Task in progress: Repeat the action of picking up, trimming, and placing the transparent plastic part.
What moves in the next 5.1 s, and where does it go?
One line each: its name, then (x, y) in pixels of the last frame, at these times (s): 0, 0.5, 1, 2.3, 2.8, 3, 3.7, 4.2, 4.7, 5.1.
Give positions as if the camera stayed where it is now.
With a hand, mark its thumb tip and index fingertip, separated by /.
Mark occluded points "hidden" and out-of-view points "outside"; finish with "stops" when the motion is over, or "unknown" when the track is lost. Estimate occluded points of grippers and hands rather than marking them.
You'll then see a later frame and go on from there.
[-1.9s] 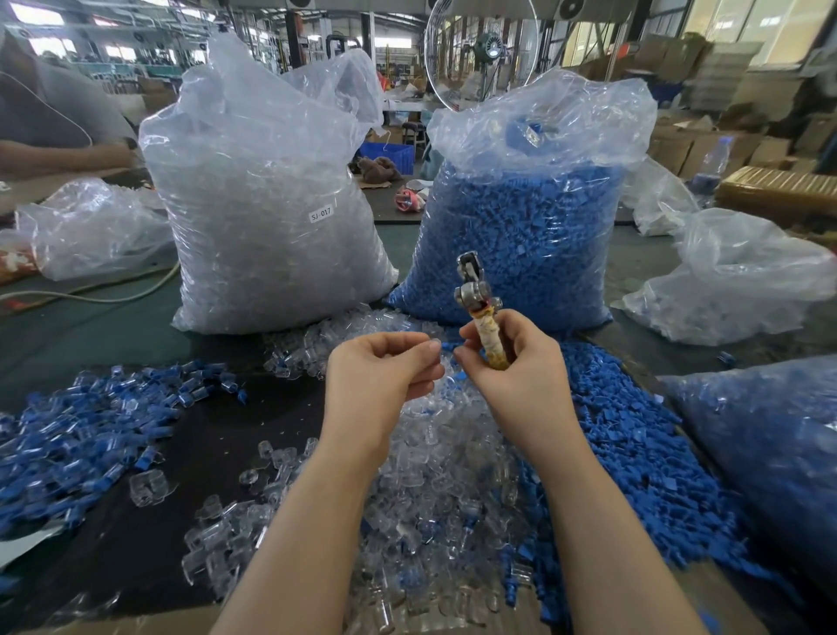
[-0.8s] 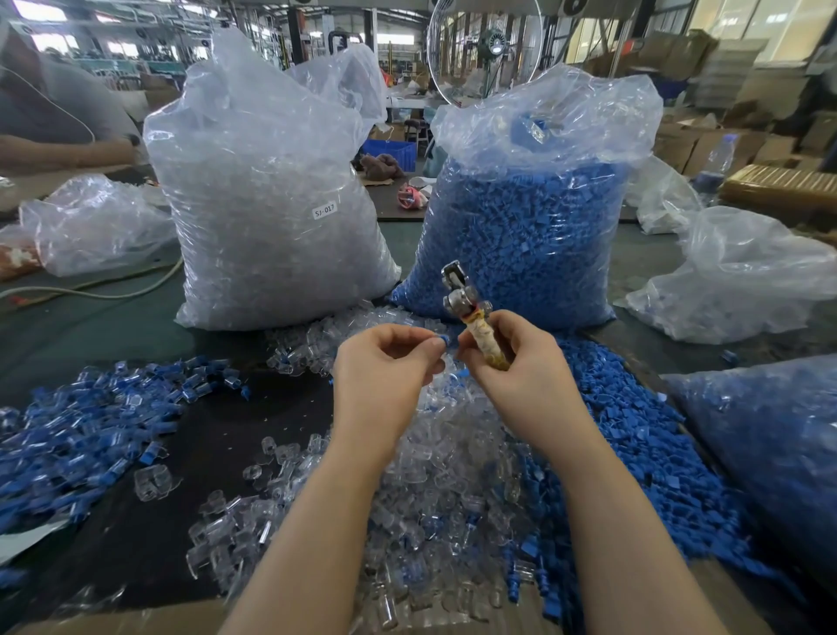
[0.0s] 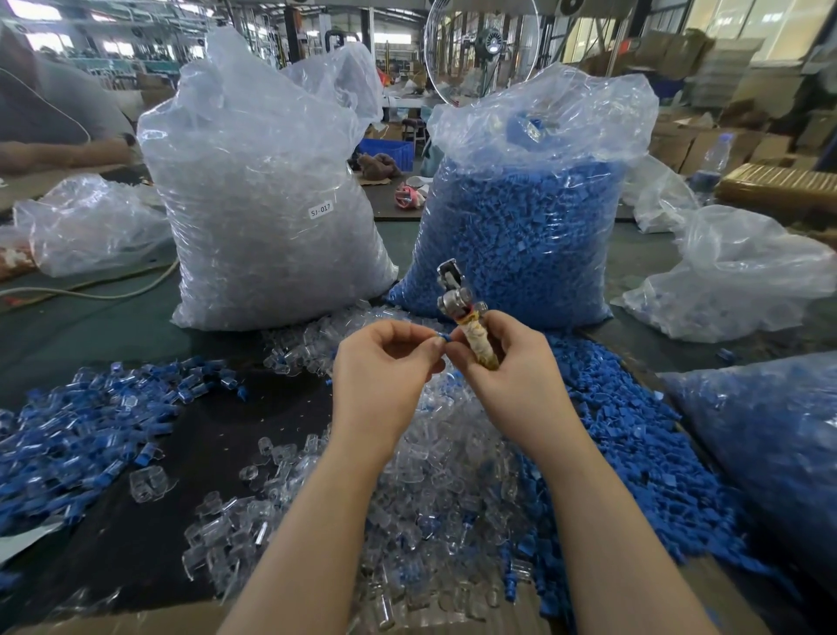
metal pliers with taped handle: (468, 317) (469, 317) (471, 326) (464, 339) (459, 343) (463, 344) (455, 349) (533, 373) (530, 378) (521, 380)
clear plastic cap: (439, 338) (435, 334) (420, 320) (420, 315) (426, 320) (428, 320) (411, 321) hidden hidden hidden
small blue plastic insert: (445, 338) (441, 334) (422, 318) (423, 313) (420, 315) (419, 316) (415, 320) hidden hidden hidden
left hand: (436, 342)/(436, 342) (432, 337)/(433, 334) (417, 324)/(417, 321) (416, 323)/(417, 318) (422, 326)/(425, 321) (424, 325)/(428, 322) (404, 327)/(407, 322) (190, 381)/(205, 361) (322, 397)/(318, 357) (359, 406)/(365, 398)
right hand: (445, 344)/(454, 344) (446, 345)/(453, 346) (454, 362)/(462, 367) (451, 380)/(459, 375) (448, 382)/(454, 376) (454, 387)/(455, 376) (463, 383)/(458, 381) (543, 408)/(557, 403) (540, 413)/(551, 409) (535, 412)/(543, 405)

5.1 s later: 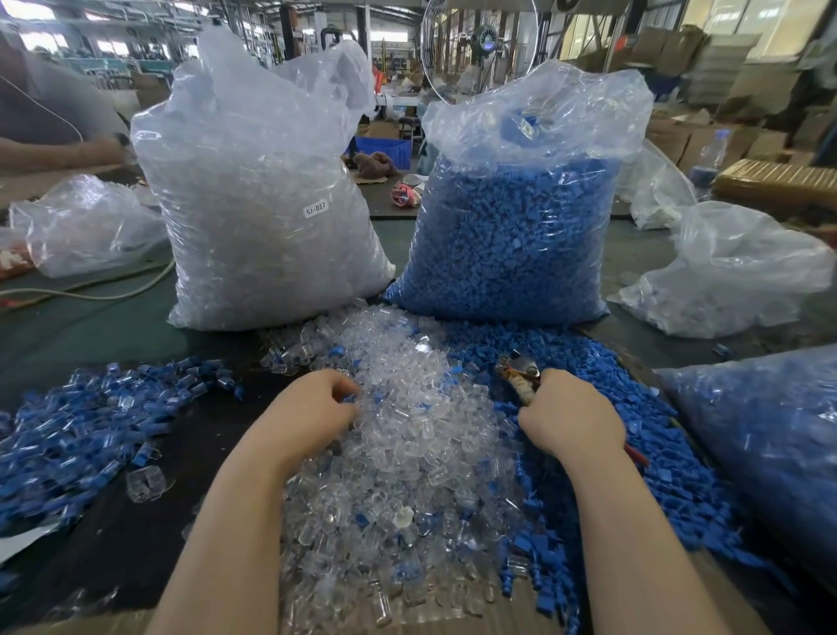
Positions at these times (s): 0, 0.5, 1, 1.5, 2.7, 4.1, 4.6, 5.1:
metal pliers with taped handle: (518, 377) (515, 377) (519, 362) (511, 333) (484, 302) (465, 336) (460, 342) (473, 354)
clear plastic cap: hidden hidden (384, 385) (406, 370) (431, 329) (424, 315) (425, 316) (342, 315)
small blue plastic insert: hidden hidden hidden hidden (444, 326) (427, 313) (428, 314) (344, 311)
left hand: (356, 405)/(362, 396) (379, 400)/(387, 393) (391, 394)/(392, 380) (413, 371)/(412, 353) (430, 332)/(425, 330) (418, 320)/(423, 320) (419, 322)/(422, 320) (343, 322)/(343, 318)
right hand: (532, 409)/(540, 401) (531, 408)/(539, 404) (532, 395)/(540, 399) (501, 357)/(510, 369) (449, 326)/(455, 332) (450, 370)/(444, 362) (462, 380)/(451, 379) (476, 374)/(482, 384)

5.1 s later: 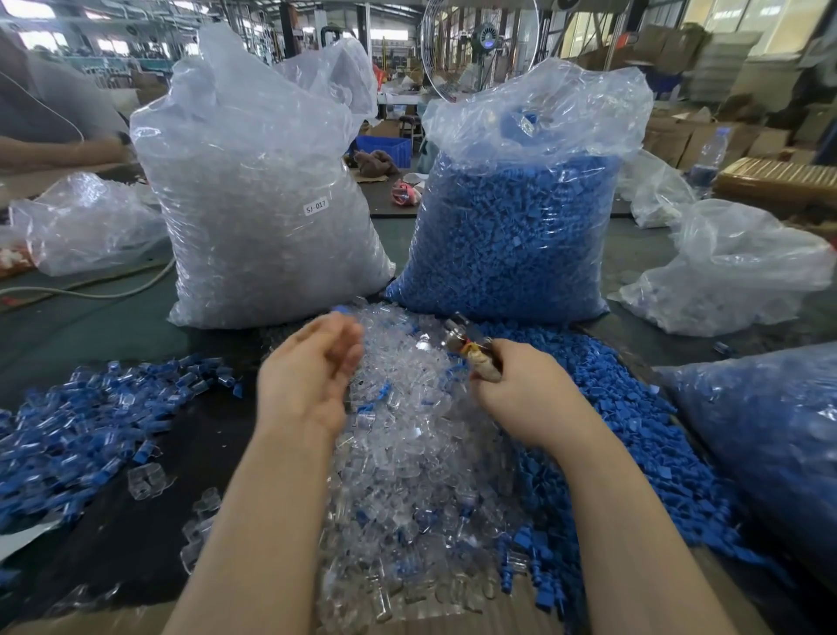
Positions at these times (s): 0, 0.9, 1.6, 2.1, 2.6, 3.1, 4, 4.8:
metal pliers with taped handle: (472, 352) (520, 375) (503, 315) (486, 300) (477, 304) (479, 303) (465, 340) (491, 339)
clear plastic cap: hidden hidden (380, 342) (430, 321) (443, 322) (440, 322) (430, 312) (318, 317)
small blue plastic insert: hidden hidden hidden (447, 324) (450, 321) (445, 320) (433, 309) (316, 314)
left hand: (342, 319)/(341, 316) (338, 383)/(344, 367) (383, 345)/(375, 340) (428, 329)/(423, 319) (449, 328)/(445, 312) (442, 325)/(441, 317) (428, 317)/(429, 309) (318, 326)/(318, 320)
right hand: (475, 371)/(481, 382) (531, 408)/(540, 407) (482, 340)/(483, 339) (455, 325)/(455, 319) (454, 324)/(459, 322) (454, 327)/(445, 318) (460, 374)/(448, 367) (493, 363)/(501, 369)

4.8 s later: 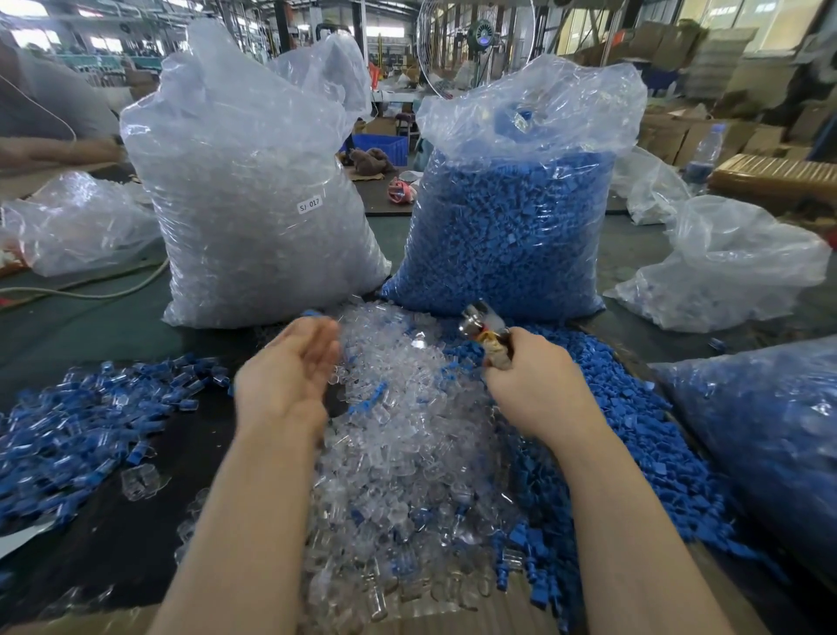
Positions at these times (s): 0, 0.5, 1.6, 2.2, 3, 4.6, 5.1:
metal pliers with taped handle: (488, 336) (522, 365) (519, 368) (514, 312) (491, 300) (464, 341) (514, 348)
clear plastic cap: hidden hidden hidden (415, 340) (435, 324) (430, 314) hidden
small blue plastic insert: hidden hidden hidden hidden (445, 320) (432, 311) hidden
left hand: (314, 324)/(314, 318) (142, 420)/(152, 402) (355, 384)/(351, 384) (410, 342)/(397, 337) (440, 330)/(436, 327) (426, 320)/(429, 316) unknown
right hand: (490, 361)/(497, 366) (525, 398)/(544, 395) (529, 394)/(540, 402) (490, 332)/(496, 349) (451, 322)/(457, 325) (470, 374)/(454, 373) (517, 373)/(529, 377)

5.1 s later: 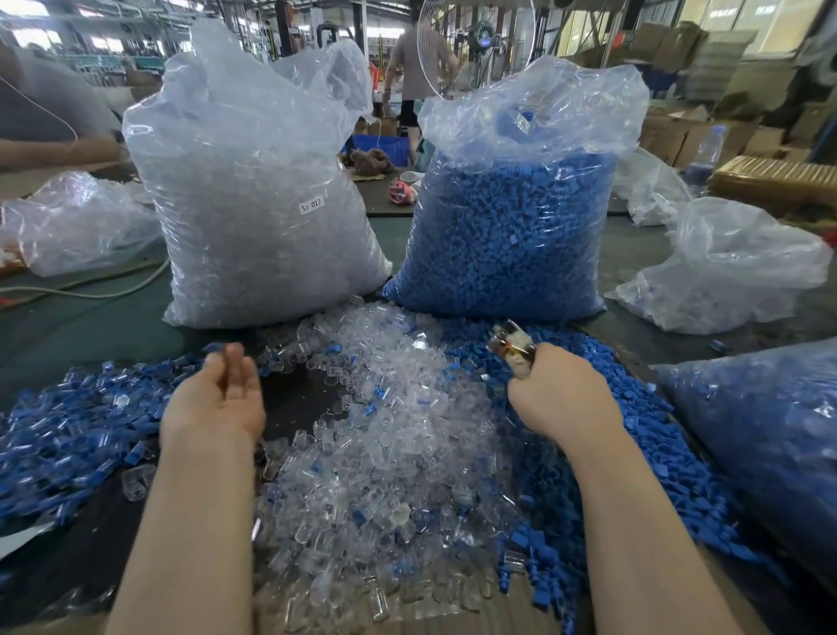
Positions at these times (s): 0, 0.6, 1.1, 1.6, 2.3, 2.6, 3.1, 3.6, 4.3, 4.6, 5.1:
metal pliers with taped handle: (514, 350) (524, 373) (516, 371) (508, 377) (500, 322) (491, 305) (475, 312) (473, 309) (456, 339) stops
clear plastic cap: hidden hidden hidden hidden (417, 339) (431, 337) (433, 334) (432, 329) (424, 316) stops
small blue plastic insert: hidden hidden hidden hidden hidden (442, 337) (440, 334) (437, 329) (426, 313) stops
right hand: (518, 375)/(530, 379) (532, 403)/(543, 395) (528, 400)/(533, 392) (523, 402)/(527, 402) (482, 348)/(474, 346) (451, 336)/(463, 328) (445, 335)/(460, 330) (452, 334)/(448, 330) (441, 369)/(447, 363) (442, 374)/(444, 366) (460, 370)/(448, 366)

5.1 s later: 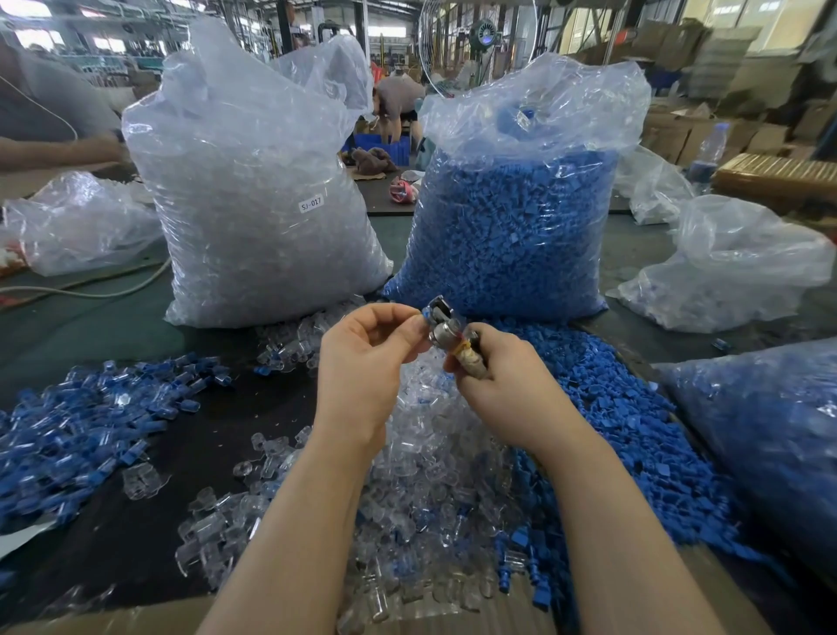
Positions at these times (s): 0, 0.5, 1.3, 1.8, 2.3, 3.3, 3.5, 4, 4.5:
metal pliers with taped handle: (458, 342) (504, 357) (509, 374) (507, 373) (508, 336) (478, 309) (477, 309) (477, 331) (465, 343)
clear plastic cap: hidden hidden hidden (367, 378) (419, 340) (440, 329) (439, 329) (432, 321) (431, 317)
small blue plastic insert: hidden hidden hidden hidden hidden (445, 326) (444, 327) (434, 319) (433, 313)
left hand: (423, 320)/(424, 315) (236, 370)/(239, 354) (335, 417)/(352, 411) (364, 378)/(362, 373) (416, 343)/(401, 347) (444, 336)/(444, 326) (443, 336)/(443, 326) (431, 327)/(430, 324) (429, 325)/(430, 320)
right hand: (461, 368)/(450, 364) (512, 384)/(521, 383) (522, 405)/(531, 397) (522, 405)/(528, 398) (487, 359)/(503, 365) (450, 330)/(452, 326) (454, 332)/(445, 325) (458, 361)/(452, 351) (457, 369)/(449, 367)

